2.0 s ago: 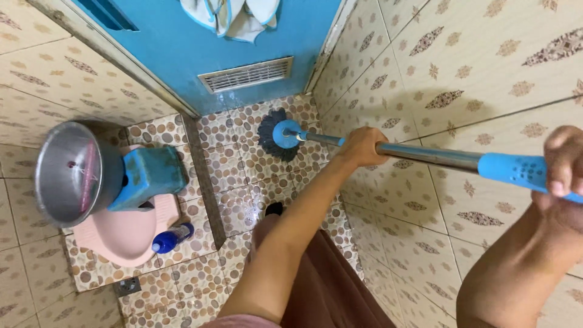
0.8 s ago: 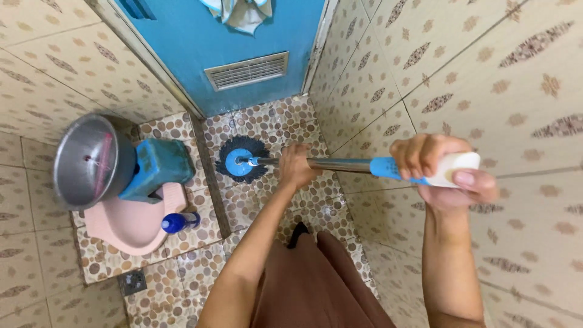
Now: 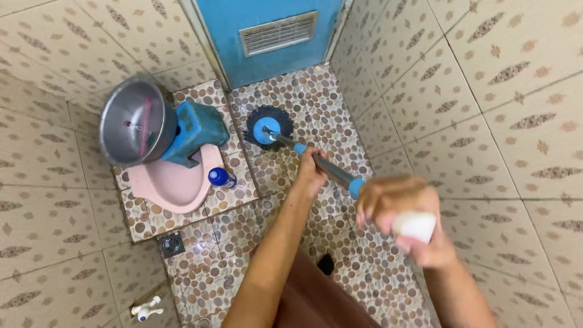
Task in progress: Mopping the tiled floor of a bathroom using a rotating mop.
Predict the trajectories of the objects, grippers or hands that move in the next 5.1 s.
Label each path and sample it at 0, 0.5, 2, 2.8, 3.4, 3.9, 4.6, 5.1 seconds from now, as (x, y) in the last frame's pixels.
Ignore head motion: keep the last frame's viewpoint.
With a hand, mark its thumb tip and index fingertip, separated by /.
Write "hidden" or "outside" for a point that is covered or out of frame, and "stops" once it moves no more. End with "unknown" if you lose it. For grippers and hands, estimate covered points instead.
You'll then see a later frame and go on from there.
blue spin mop with metal handle: (330, 169) (338, 176) (311, 176) (378, 171) (374, 157) (342, 157) (396, 170) (371, 154)
left hand: (313, 148)/(317, 150) (324, 154)/(325, 157) (301, 148)/(288, 140) (372, 164)/(363, 169) (363, 150)/(356, 153) (326, 156)/(322, 152) (374, 177)/(376, 169) (350, 150)/(352, 147)
right hand: (401, 246)/(390, 236) (425, 251)/(406, 240) (364, 240)/(353, 239) (569, 197)/(522, 204) (518, 228)/(490, 217) (433, 202)/(412, 202) outside/(580, 194) (471, 219)/(442, 223)

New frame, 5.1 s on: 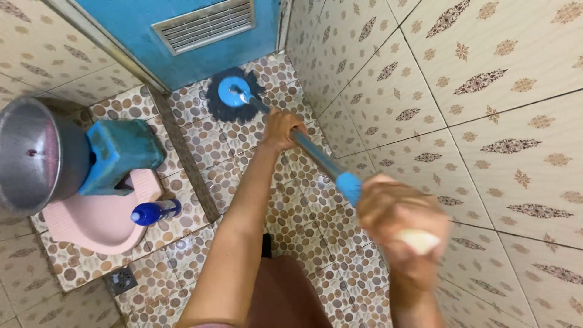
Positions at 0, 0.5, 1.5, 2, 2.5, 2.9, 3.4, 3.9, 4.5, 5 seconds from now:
blue spin mop with metal handle: (312, 150) (340, 141) (365, 153) (377, 132) (351, 152) (354, 152) (387, 136) (353, 139) (356, 124) (383, 120)
left hand: (303, 141)/(304, 138) (331, 143)/(328, 139) (352, 141)/(344, 142) (358, 130)/(351, 133) (336, 162)/(330, 157) (334, 142)/(326, 153) (371, 130)/(363, 125) (332, 148)/(332, 138) (339, 130)/(329, 126) (355, 122)/(348, 117)
right hand: (397, 245)/(374, 242) (575, 201)/(484, 201) (538, 292)/(484, 268) outside/(531, 188) outside/(515, 156) outside/(530, 170) (556, 218)/(519, 216) outside/(531, 176) (568, 168)/(517, 173) outside/(538, 185)

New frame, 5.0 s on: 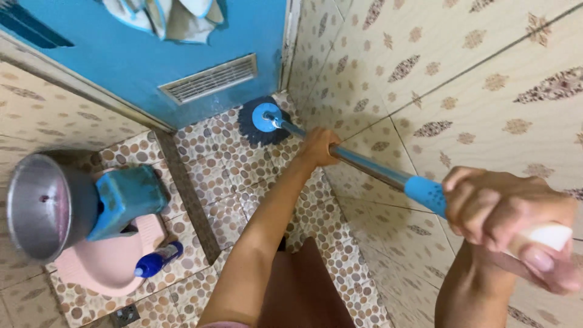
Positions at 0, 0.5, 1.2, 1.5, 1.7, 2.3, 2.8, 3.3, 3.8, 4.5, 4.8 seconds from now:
blue spin mop with metal handle: (353, 159) (271, 182) (361, 178) (362, 178) (342, 182) (319, 190) (371, 195) (379, 204) (383, 204) (393, 203) (395, 206)
left hand: (337, 153)/(329, 149) (263, 184)/(262, 177) (349, 171)/(337, 164) (345, 174)/(336, 167) (330, 177)/(317, 174) (311, 188)/(307, 181) (353, 185)/(345, 178) (359, 200)/(351, 190) (370, 197)/(367, 188) (360, 189)/(362, 182) (371, 196)/(370, 184)
right hand: (543, 261)/(500, 244) (414, 243)/(383, 236) (538, 312)/(493, 294) (573, 324)/(509, 299) (561, 289)/(519, 278) (535, 265)/(475, 253) outside outside outside outside outside

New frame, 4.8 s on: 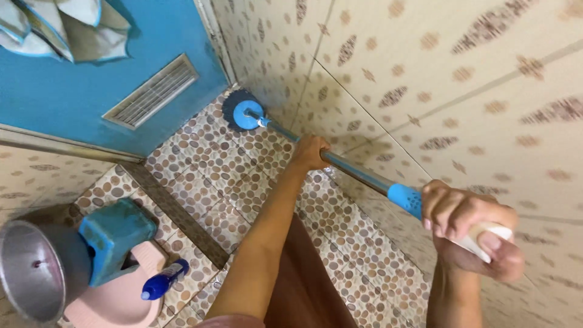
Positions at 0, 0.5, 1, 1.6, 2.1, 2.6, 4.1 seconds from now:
blue spin mop with metal handle: (343, 165) (379, 188) (348, 150) (358, 131) (348, 102) (315, 97) (414, 165)
left hand: (330, 164)/(326, 154) (360, 188)/(363, 179) (328, 150)/(326, 145) (341, 141)/(343, 132) (324, 117)/(327, 109) (301, 112)/(301, 107) (395, 173)/(402, 162)
right hand: (509, 254)/(451, 241) outside/(546, 283) (522, 255)/(464, 235) (539, 209)/(509, 206) (528, 165)/(493, 166) (435, 141)/(395, 144) (578, 244)/(553, 254)

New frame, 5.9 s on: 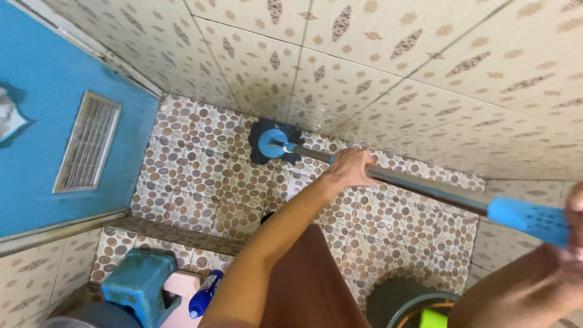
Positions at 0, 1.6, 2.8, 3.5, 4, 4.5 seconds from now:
blue spin mop with metal handle: (392, 177) (320, 177) (387, 193) (230, 226) (368, 196) (350, 205)
left hand: (369, 182)/(368, 173) (308, 177)/(302, 173) (367, 203)/(364, 199) (238, 205)/(234, 205) (357, 203)/(349, 202) (334, 213)/(332, 204)
right hand: outside (536, 225)/(465, 221) unknown

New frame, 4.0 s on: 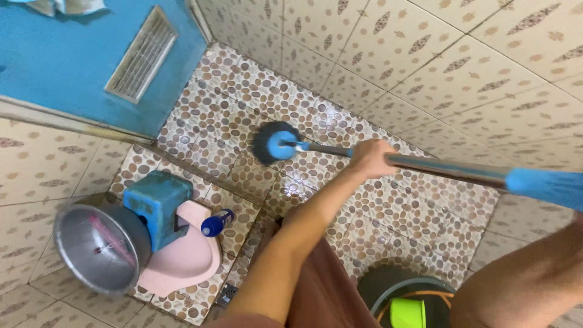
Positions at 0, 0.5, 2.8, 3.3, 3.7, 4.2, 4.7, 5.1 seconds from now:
blue spin mop with metal handle: (410, 163) (391, 168) (307, 175) (294, 203) (398, 223) (357, 209) (350, 185) (313, 188)
left hand: (397, 168)/(389, 166) (373, 173)/(372, 165) (282, 182)/(279, 182) (289, 190)/(283, 186) (382, 225)/(381, 217) (338, 211)/(338, 201) (326, 185)/(326, 188) (304, 185)/(301, 182)

